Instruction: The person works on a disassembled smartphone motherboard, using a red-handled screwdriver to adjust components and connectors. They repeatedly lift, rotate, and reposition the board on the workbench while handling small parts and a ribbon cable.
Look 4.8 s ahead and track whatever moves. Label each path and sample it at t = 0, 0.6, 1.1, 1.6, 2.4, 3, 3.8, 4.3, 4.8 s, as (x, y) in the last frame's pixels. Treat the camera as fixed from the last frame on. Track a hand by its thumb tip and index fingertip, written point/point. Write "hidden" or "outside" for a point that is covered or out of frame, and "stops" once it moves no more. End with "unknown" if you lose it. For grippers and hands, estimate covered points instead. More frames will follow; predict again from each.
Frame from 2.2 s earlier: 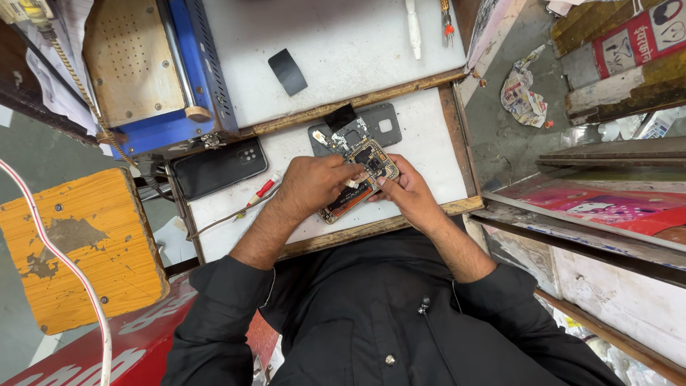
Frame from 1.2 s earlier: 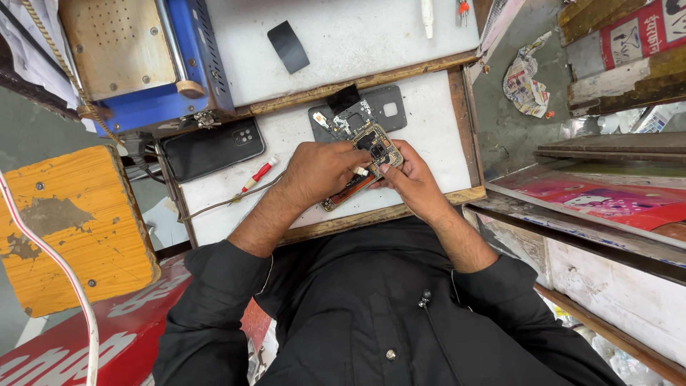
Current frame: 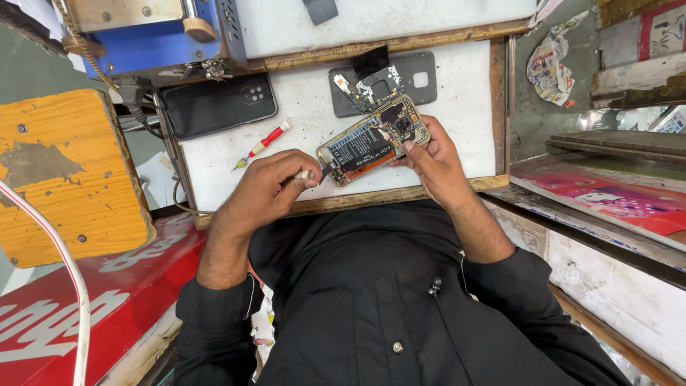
charging cable with white plug: (304, 175) (319, 146) (337, 170) (329, 166) (294, 173) (303, 173) (328, 167) hidden hidden
left hand: (308, 180)/(319, 173) (341, 151)/(332, 140) (343, 172)/(336, 163) (336, 170)/(331, 166) (304, 172)/(303, 166) (310, 173)/(308, 167) (336, 171)/(327, 160) (334, 192)/(342, 164) (331, 192)/(343, 166)
right hand: (408, 142)/(404, 120) (409, 141)/(406, 121) (408, 141)/(410, 119) (410, 154)/(413, 136) (366, 186)/(352, 169) (364, 175)/(361, 164) (405, 163)/(396, 156) (365, 203)/(356, 180) (388, 197)/(379, 183)

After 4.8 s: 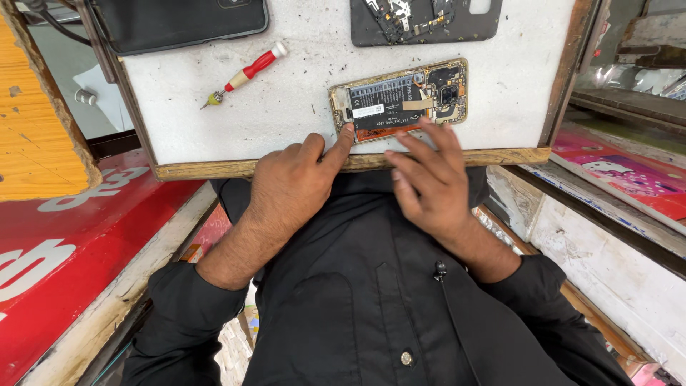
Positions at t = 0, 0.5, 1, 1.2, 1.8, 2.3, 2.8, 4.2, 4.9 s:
ribbon cable with white label and tan tape: (392, 107) (392, 107) (392, 107) (392, 107) (392, 107) (392, 107) (392, 107) (400, 102) (376, 149)
left hand: (328, 159)/(348, 127) (331, 156)/(345, 123) (332, 156)/(349, 128) (331, 160)/(352, 133) (337, 161)/(348, 129) (342, 156)/(349, 133) (375, 148)/(393, 112) (384, 125)/(395, 85) (370, 159)/(384, 144)
right hand: (399, 171)/(390, 153) (440, 145)/(442, 123) (437, 143)/(439, 122) (426, 148)/(430, 120) (411, 156)/(419, 122) (428, 154)/(439, 120) (424, 155)/(433, 121) (404, 150)/(416, 109) (443, 116)/(437, 93)

